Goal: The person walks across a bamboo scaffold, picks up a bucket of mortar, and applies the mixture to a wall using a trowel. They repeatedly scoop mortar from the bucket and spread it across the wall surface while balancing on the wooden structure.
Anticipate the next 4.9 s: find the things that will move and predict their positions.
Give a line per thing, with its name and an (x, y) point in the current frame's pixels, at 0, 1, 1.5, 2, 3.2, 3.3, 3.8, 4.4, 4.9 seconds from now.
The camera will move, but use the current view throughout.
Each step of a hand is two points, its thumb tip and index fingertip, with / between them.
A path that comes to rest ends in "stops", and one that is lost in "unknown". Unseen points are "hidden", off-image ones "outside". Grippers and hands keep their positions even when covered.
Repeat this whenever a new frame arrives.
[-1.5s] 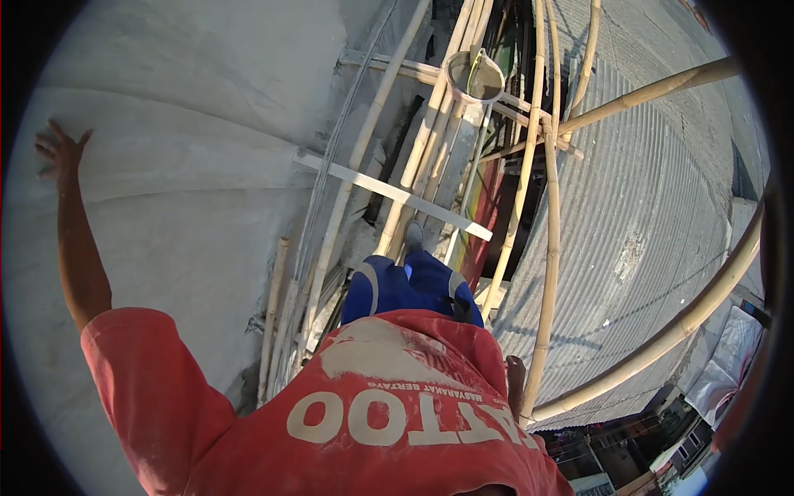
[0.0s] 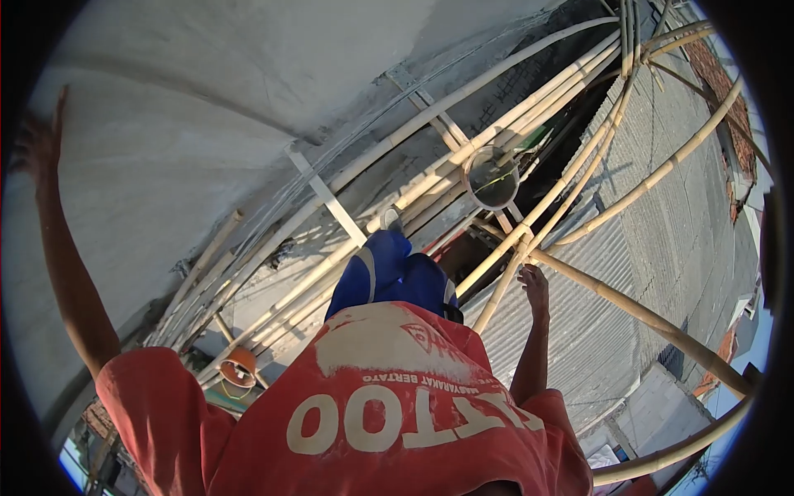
mortar bucket with yellow handle: (491, 177) (492, 175) (485, 163) (447, 154) (344, 349) (351, 358) (367, 402) (305, 424) (264, 447)
trowel with wooden handle: (506, 157) (502, 149) (491, 142) (431, 129) (323, 400) (332, 414) (339, 468) (262, 466) (220, 491)
right hand: (525, 270)/(524, 265) (501, 174)/(506, 186) (509, 161)/(503, 164) (479, 141)/(478, 154) unknown

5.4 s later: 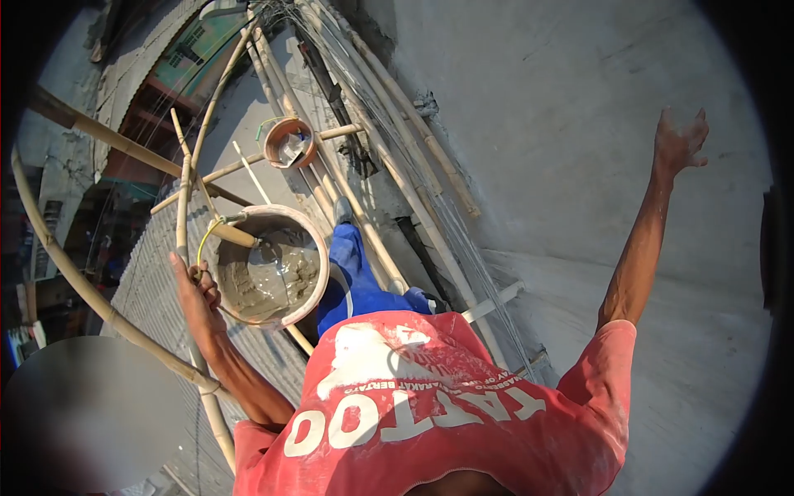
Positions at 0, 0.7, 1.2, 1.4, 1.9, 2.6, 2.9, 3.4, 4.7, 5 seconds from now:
mortar bucket with yellow handle: (268, 267) (254, 135) (269, 95) (282, 79) (325, 27) outside outside outside (340, 12) (337, 12)
trowel with wooden handle: (251, 241) (234, 135) (258, 79) (272, 61) (311, 26) outside outside outside (350, 15) (346, 13)
left hand: (172, 257)/(204, 265) (182, 133)/(200, 150) (206, 57)/(223, 76) (226, 34)/(242, 55) (286, 2)/(295, 16) outside outside outside outside/(342, 7) (342, 2)/(338, 9)
right hand: (666, 103)/(701, 108) (629, 28)/(646, 11) unknown

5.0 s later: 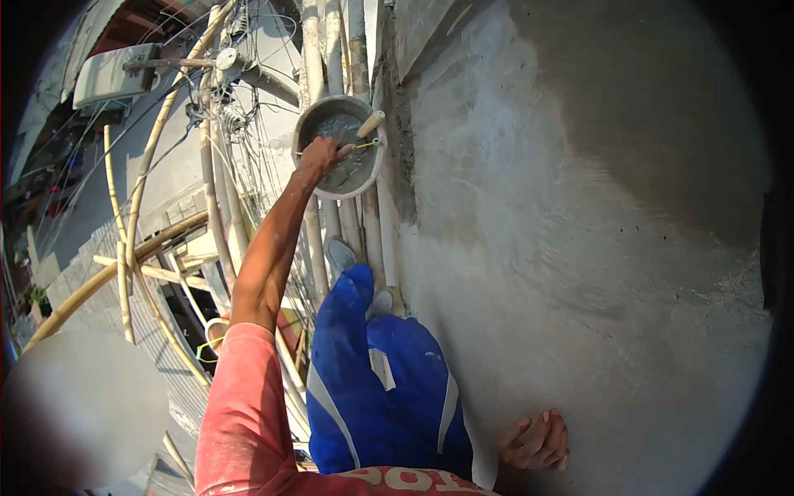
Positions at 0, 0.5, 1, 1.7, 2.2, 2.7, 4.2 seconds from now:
trowel with wooden handle: (365, 129) (364, 121) (365, 123) (365, 123) (352, 138) (350, 114) (373, 120)
left hand: (354, 147)/(341, 153) (351, 107)/(339, 111) (345, 88)/(343, 89) (328, 185)/(316, 192) (327, 168)/(305, 173) (339, 149)/(330, 146) (320, 178)/(317, 173)
right hand: (531, 422)/(548, 417) (532, 420)/(552, 421) (489, 375)/(511, 360) (374, 109)/(390, 93) (358, 140)/(365, 132) (366, 119)/(362, 106) (372, 144)/(384, 135)

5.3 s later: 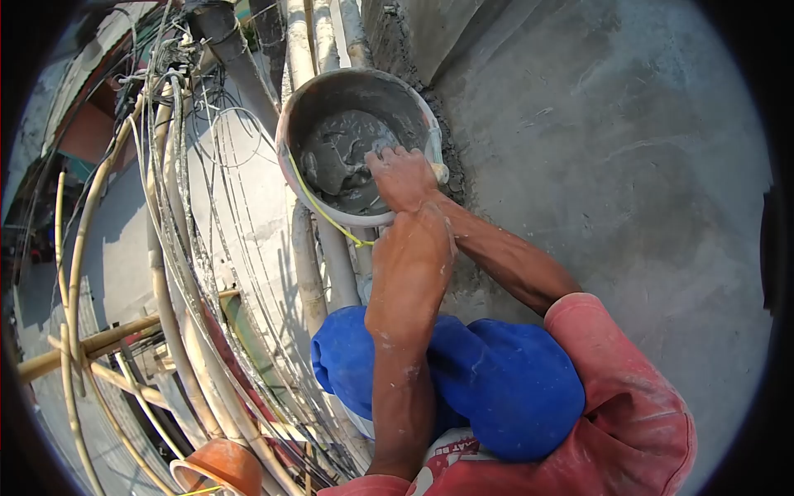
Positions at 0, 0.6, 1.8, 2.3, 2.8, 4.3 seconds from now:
trowel with wooden handle: (360, 167) (377, 142) (438, 202) (445, 211) (440, 207) (439, 219)
left hand: (443, 225)/(431, 229) (425, 230)/(413, 225) (388, 232)/(375, 209) (386, 235)/(374, 213) (398, 238)/(385, 215) (401, 245)/(387, 221)
right hand: (381, 174)/(376, 160) (406, 180)/(416, 159) (423, 213)/(426, 219) (433, 226)/(434, 235) (433, 219)/(430, 232) (433, 229)/(432, 241)

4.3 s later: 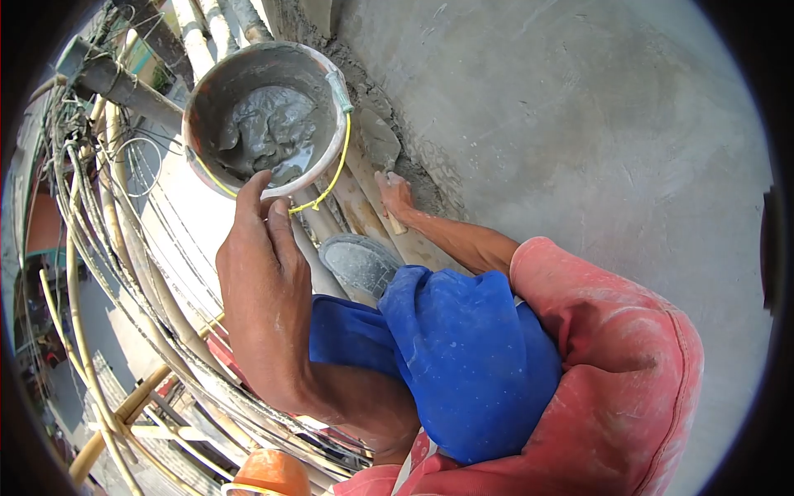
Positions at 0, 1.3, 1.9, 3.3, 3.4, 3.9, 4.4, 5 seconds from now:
trowel with wooden handle: (382, 161) (268, 140) (269, 110) (376, 120) (372, 115) (366, 110) (370, 128) (370, 131)
left hand: (275, 202)/(265, 183) (349, 201)/(338, 187) (349, 188)/(337, 177) (311, 188)/(304, 167) (321, 182)/(312, 161) (304, 184)/(301, 166) (316, 180)/(309, 165) (305, 184)/(296, 168)
right hand: (377, 174)/(382, 186) (283, 141)/(281, 138) (301, 133)/(304, 107) (372, 133)/(371, 148) (370, 128)/(370, 142) (363, 127)/(365, 140) (363, 144)/(374, 152) (360, 145)/(371, 153)

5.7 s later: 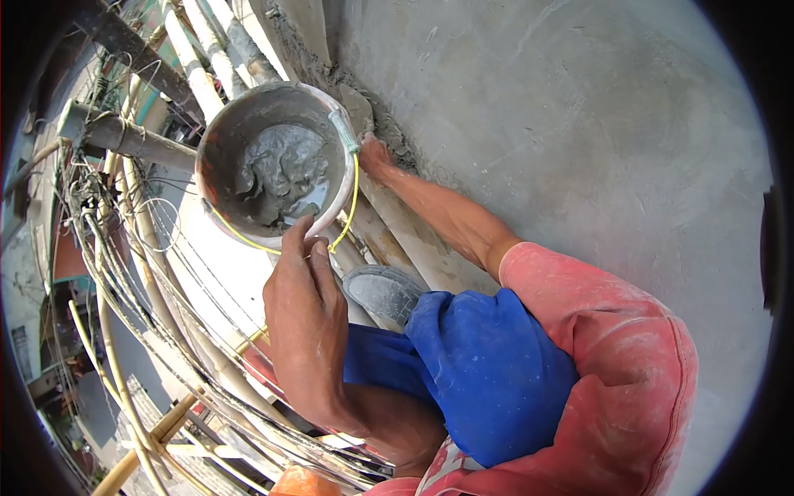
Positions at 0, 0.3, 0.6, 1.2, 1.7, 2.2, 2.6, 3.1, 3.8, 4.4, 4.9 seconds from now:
trowel with wooden handle: (361, 124) (377, 143) (372, 131) (368, 146) (386, 163) (393, 104) (293, 156) (269, 195) (279, 165) (263, 174) (335, 92)
right hand: (350, 144)/(364, 142) (370, 163)/(382, 164) (368, 146)/(374, 157) (362, 167)/(373, 164) (380, 190)/(393, 190) (383, 148)/(394, 147) (320, 147)/(323, 144) (290, 184)/(292, 178) (316, 164)/(311, 155) (305, 172)/(297, 165) (351, 131)/(359, 114)

